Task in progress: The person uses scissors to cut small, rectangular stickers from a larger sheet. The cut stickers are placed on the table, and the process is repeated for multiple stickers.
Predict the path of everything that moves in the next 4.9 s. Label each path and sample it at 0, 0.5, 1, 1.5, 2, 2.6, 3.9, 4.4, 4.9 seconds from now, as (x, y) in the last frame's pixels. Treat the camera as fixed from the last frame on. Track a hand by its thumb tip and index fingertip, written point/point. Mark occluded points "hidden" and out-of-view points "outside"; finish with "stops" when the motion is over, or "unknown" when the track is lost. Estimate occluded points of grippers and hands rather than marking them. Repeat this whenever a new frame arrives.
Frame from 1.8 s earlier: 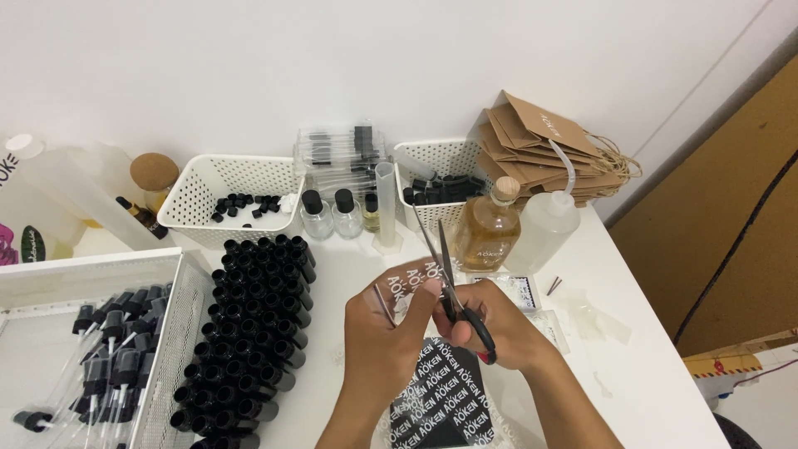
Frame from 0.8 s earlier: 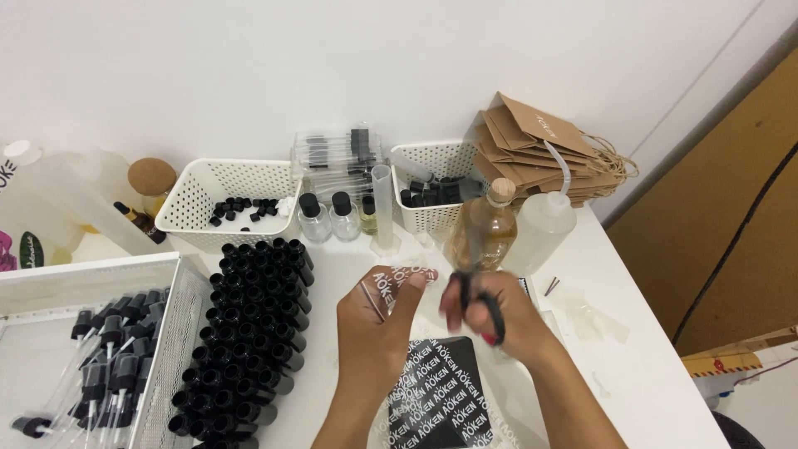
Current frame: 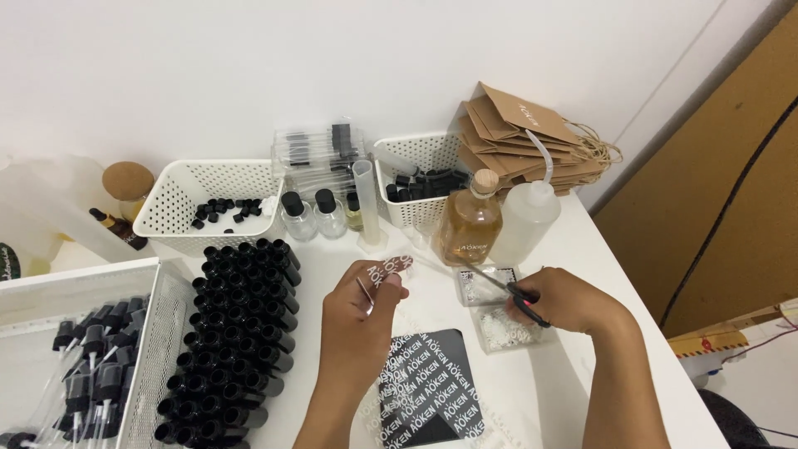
black-handled scissors: (509, 291) (514, 247) (414, 308) (415, 303) (416, 301) (410, 298) (414, 301) stops
short clear AOKEN sticker strip: (384, 271) (399, 268) (360, 267) (372, 271) (373, 272) (363, 271) (375, 278) (388, 289) (387, 289)
left hand: (392, 276)/(403, 292) (403, 275)/(407, 273) (374, 266)/(375, 277) (384, 268)/(388, 274) (386, 268)/(389, 278) (374, 266)/(377, 279) (388, 273)/(387, 271) (396, 277)/(397, 280) (396, 278)/(397, 279)
right hand: (537, 309)/(527, 325) (470, 273)/(463, 264) (414, 344)/(412, 344) (414, 336)/(413, 342) (413, 338)/(413, 341) (409, 338)/(413, 346) (414, 338)/(423, 344) (425, 345)/(426, 346) (425, 344)/(425, 347)

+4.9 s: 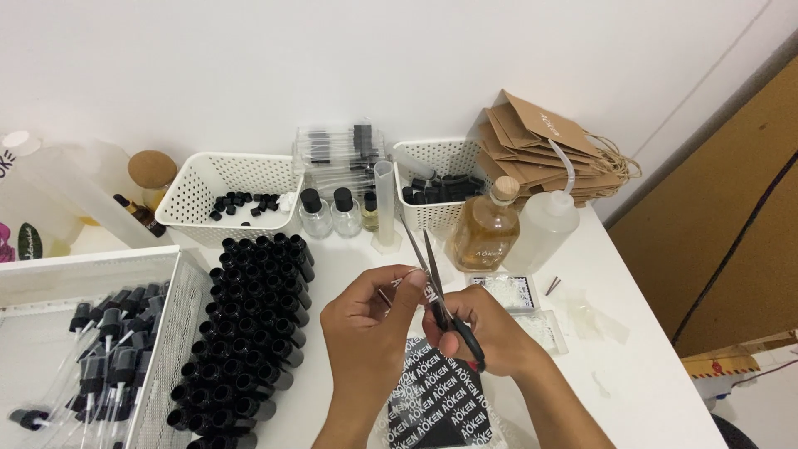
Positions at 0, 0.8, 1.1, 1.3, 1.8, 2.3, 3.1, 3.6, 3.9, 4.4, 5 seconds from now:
black-handled scissors: (440, 301) (441, 299) (445, 299) (445, 299) (443, 307) (441, 306) (449, 297) (444, 294) (488, 266) (545, 254) (531, 261)
short clear AOKEN sticker strip: (409, 287) (413, 288) (419, 289) (418, 289) (405, 294) (402, 294) (415, 283) (420, 282) (410, 276) (449, 293) (433, 272)
left hand: (419, 276)/(419, 278) (421, 279)/(421, 281) (425, 279)/(428, 283) (427, 280)/(427, 283) (422, 285)/(419, 293) (421, 285)/(418, 291) (419, 275)/(416, 293) (428, 277)/(427, 283) (415, 271)/(410, 277) (455, 291)/(450, 303) (429, 286)/(438, 271)
right hand: (448, 343)/(443, 347) (426, 335)/(442, 341) (450, 338)/(446, 341) (452, 341)/(449, 341) (456, 348)/(456, 354) (451, 345)/(459, 351) (458, 335)/(465, 349) (451, 333)/(462, 344) (477, 303)/(448, 298) (497, 272)/(501, 281) (506, 270)/(505, 268)

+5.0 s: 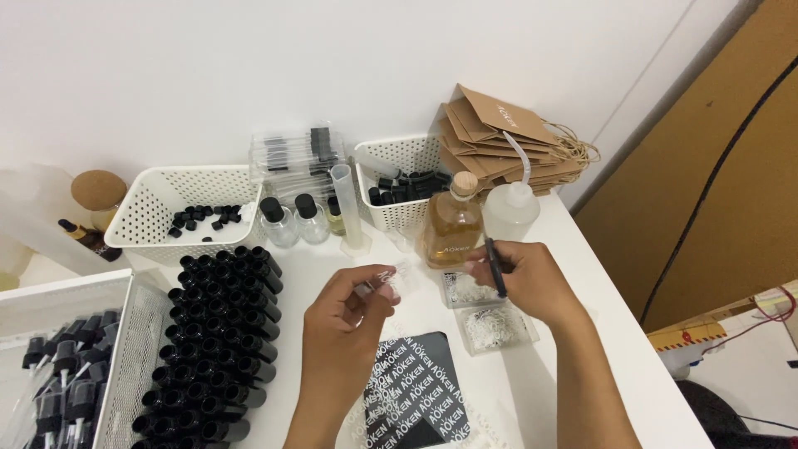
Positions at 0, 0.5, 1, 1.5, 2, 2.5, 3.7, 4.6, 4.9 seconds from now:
black-handled scissors: (491, 256) (464, 260) (399, 301) (383, 314) (387, 307) (385, 306) (391, 311) stops
short clear AOKEN sticker strip: (389, 277) (409, 274) (335, 264) (346, 269) (349, 269) (344, 272) (365, 287) (374, 291) (372, 291)
left hand: (386, 292)/(395, 275) (401, 294)/(405, 292) (335, 274)/(346, 277) (353, 279)/(359, 291) (355, 281)/(363, 289) (350, 280)/(359, 294) (368, 284)/(371, 289) (377, 288)/(377, 296) (377, 287)/(378, 297)
right hand: (467, 267)/(467, 264) (420, 283)/(432, 295) (392, 335)/(392, 337) (372, 355)/(388, 354) (371, 346)/(392, 356) (364, 341)/(393, 353) (392, 356)/(399, 355) (393, 350)/(403, 344) (384, 347)/(398, 347)

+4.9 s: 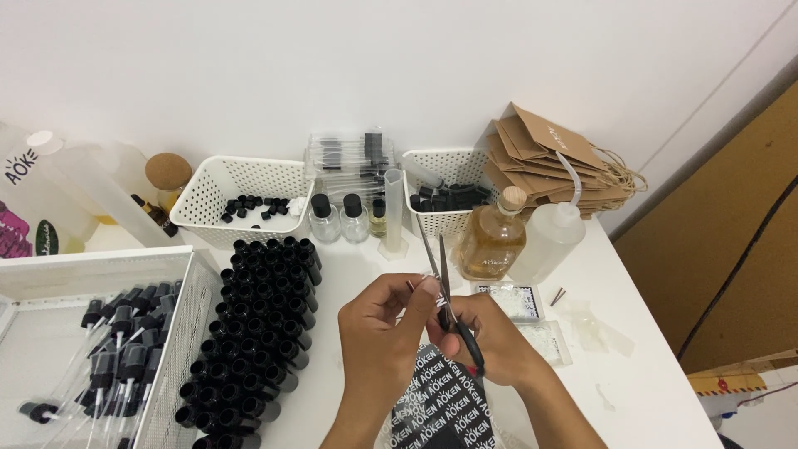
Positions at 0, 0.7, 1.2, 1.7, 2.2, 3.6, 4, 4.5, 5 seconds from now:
black-handled scissors: (446, 304) (444, 302) (447, 305) (454, 306) (456, 310) (488, 283) (527, 272) (509, 276) (507, 284)
short clear AOKEN sticker strip: (429, 287) (424, 280) (428, 285) (438, 290) (436, 295) (434, 285) (460, 294) stops
left hand: (434, 283)/(433, 293) (428, 282)/(425, 286) (430, 284)/(428, 292) (443, 288)/(437, 304) (440, 294)/(437, 310) (437, 285)/(430, 293) (458, 301)/(463, 299) (448, 295)/(458, 286) (453, 295)/(445, 281)
right hand: (439, 340)/(444, 345) (443, 339)/(453, 349) (452, 344)/(451, 354) (465, 345)/(460, 349) (469, 351)/(475, 360) (478, 313)/(462, 326) (489, 290)/(495, 290) (519, 295)/(510, 305) (465, 306)/(472, 308)

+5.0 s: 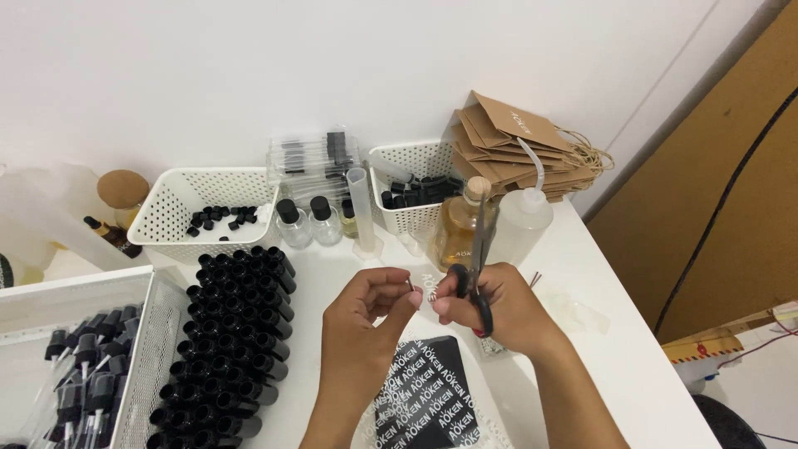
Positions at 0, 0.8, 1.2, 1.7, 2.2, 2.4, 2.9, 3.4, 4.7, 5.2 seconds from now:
black-handled scissors: (474, 277) (396, 313) (401, 309) (399, 301) (395, 312) (397, 323) (401, 321) (491, 267) (636, 293) (625, 303)
short clear AOKEN sticker strip: (424, 288) (367, 261) (377, 265) (374, 264) (375, 264) (373, 270) (371, 275) (393, 277) (598, 322) (589, 320)
left hand: (418, 294)/(411, 280) (359, 275)/(364, 278) (368, 278)/(374, 281) (361, 276)/(368, 280) (361, 279)/(357, 282) (354, 293)/(361, 290) (363, 287)/(363, 288) (393, 292)/(389, 295) (484, 305)/(491, 304) (493, 355)/(502, 347)
right hand: (434, 303)/(441, 304) (384, 354)/(397, 353) (384, 345)/(406, 356) (410, 349)/(410, 355) (398, 351)/(412, 363) (407, 364)/(426, 374) (406, 365)/(426, 371) (458, 304)/(438, 287) (621, 310)/(607, 306) (629, 326)/(613, 315)

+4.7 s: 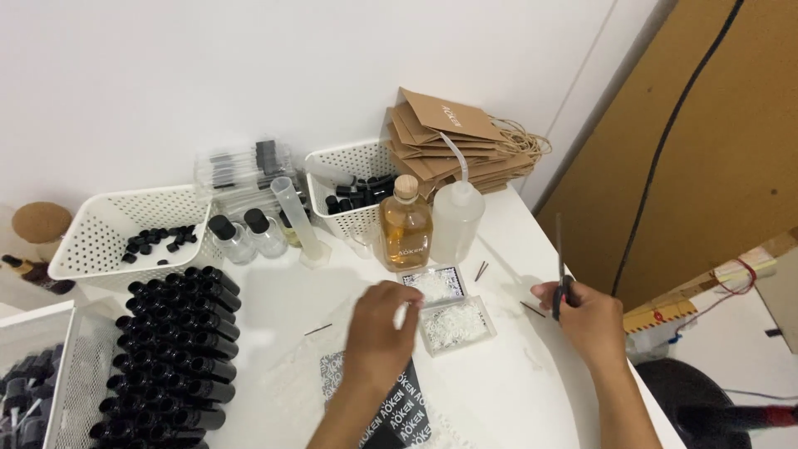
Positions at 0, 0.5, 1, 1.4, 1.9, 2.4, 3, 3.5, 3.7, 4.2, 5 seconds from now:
black-handled scissors: (562, 277) (555, 288) (551, 285) (544, 289) (546, 294) (406, 319) (376, 319) (348, 341) (339, 355) stops
long clear AOKEN sticker strip: (322, 355) (322, 355) (322, 355) (321, 362) (330, 353) (298, 350) (299, 343) (263, 335) (265, 330) (259, 338) (257, 338)
left hand: (414, 305)/(421, 303) (427, 353)/(436, 344) (318, 377)/(282, 340) (314, 382)/(307, 314) (306, 340)/(312, 344) (259, 329)/(256, 332) (332, 343)/(340, 345) (294, 314)/(305, 320) (301, 307)/(306, 309) (307, 305)/(312, 314) (307, 306)/(316, 319)
right hand: (550, 295)/(537, 292) (559, 310)/(546, 300) (561, 309)/(543, 296) (551, 312)/(536, 298) (519, 308)/(521, 304) (378, 341)/(384, 304) (354, 339)/(352, 321) (333, 370)/(344, 382) (324, 380)/(334, 385) (332, 383)/(346, 396) (334, 384)/(355, 398)

